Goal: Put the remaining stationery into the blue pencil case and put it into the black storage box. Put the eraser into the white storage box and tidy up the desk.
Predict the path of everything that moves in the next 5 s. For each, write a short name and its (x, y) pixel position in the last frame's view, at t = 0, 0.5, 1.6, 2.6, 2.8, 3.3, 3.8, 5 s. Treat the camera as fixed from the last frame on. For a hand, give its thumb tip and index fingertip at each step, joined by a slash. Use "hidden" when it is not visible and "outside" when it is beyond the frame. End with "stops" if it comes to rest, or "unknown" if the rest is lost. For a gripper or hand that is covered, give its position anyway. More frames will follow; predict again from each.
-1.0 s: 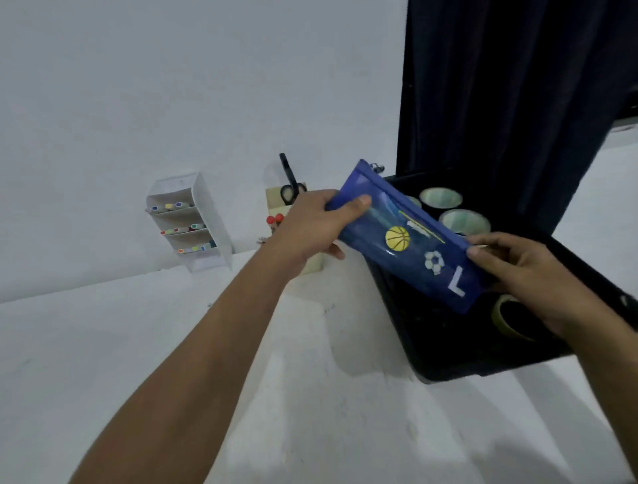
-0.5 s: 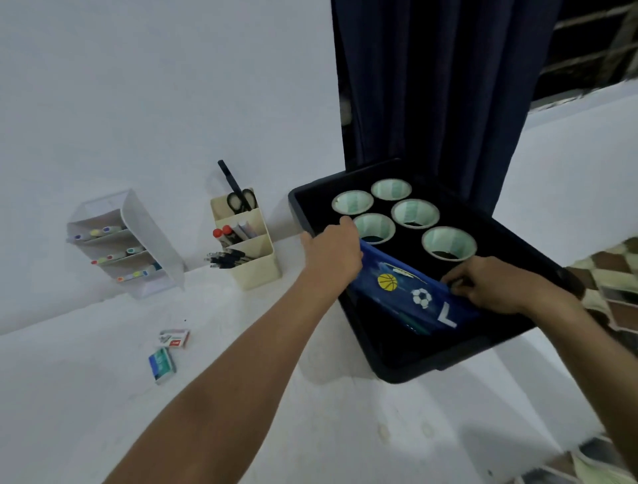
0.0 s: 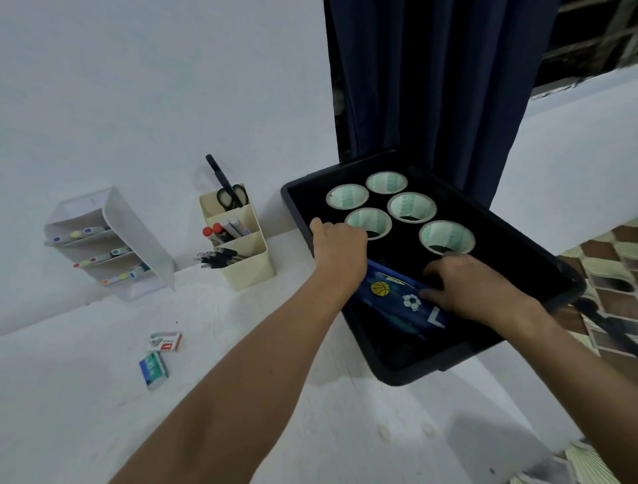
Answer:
blue pencil case: (401, 301) (392, 304) (394, 289) stops
blue-green eraser: (153, 369) (153, 369) (141, 374) (129, 356) (124, 359) (132, 342) (140, 291) (152, 280)
white and red eraser: (165, 341) (165, 341) (156, 346) (169, 333) (168, 331) (163, 324) (161, 286) (163, 281)
left hand: (344, 255)/(352, 248) (354, 278)/(354, 272) (157, 389)/(141, 362) (141, 375)/(123, 336) (135, 376)/(106, 350) (132, 350)/(116, 343) (131, 293)/(125, 286) (128, 302)/(137, 292)
right hand: (418, 290)/(421, 275) (399, 325)/(392, 285) (163, 358)/(159, 343) (153, 362)/(157, 317) (156, 365)/(168, 318) (156, 338)/(163, 332) (146, 293)/(151, 287) (155, 285)/(159, 286)

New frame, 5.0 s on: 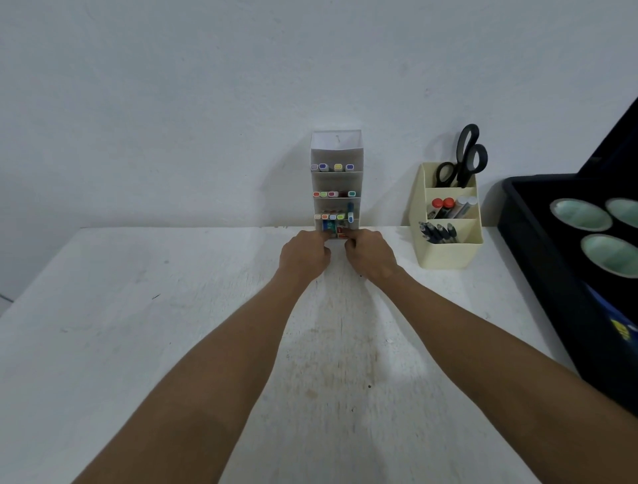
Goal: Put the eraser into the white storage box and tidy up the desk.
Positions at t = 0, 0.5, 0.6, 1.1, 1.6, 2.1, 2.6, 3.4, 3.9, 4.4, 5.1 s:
white tiered storage box: (337, 186) (337, 186) (337, 186) (337, 186) (337, 186) (342, 188) (363, 187) (367, 191) stops
cream pen holder with scissors and pens: (446, 218) (446, 218) (446, 218) (446, 218) (446, 218) (428, 220) (410, 219) (422, 225) stops
black storage box: (590, 284) (590, 284) (590, 284) (590, 284) (590, 284) (590, 284) (590, 284) (590, 284) (569, 277) (553, 284) (553, 298)
left hand: (322, 241)/(325, 234) (324, 247)/(326, 228) (325, 250)/(326, 227) (328, 227)/(325, 228) (310, 201)/(295, 188) (319, 200)/(332, 206) (341, 200)/(351, 207) (599, 277)/(558, 249) (625, 336)/(571, 281) (549, 326)/(519, 290) (499, 323)/(476, 291)
right hand: (351, 235)/(346, 236) (350, 247)/(346, 224) (350, 247)/(346, 225) (369, 234)/(359, 230) (496, 208)/(494, 204) (461, 225)/(449, 211) (441, 223)/(434, 209) outside outside outside outside

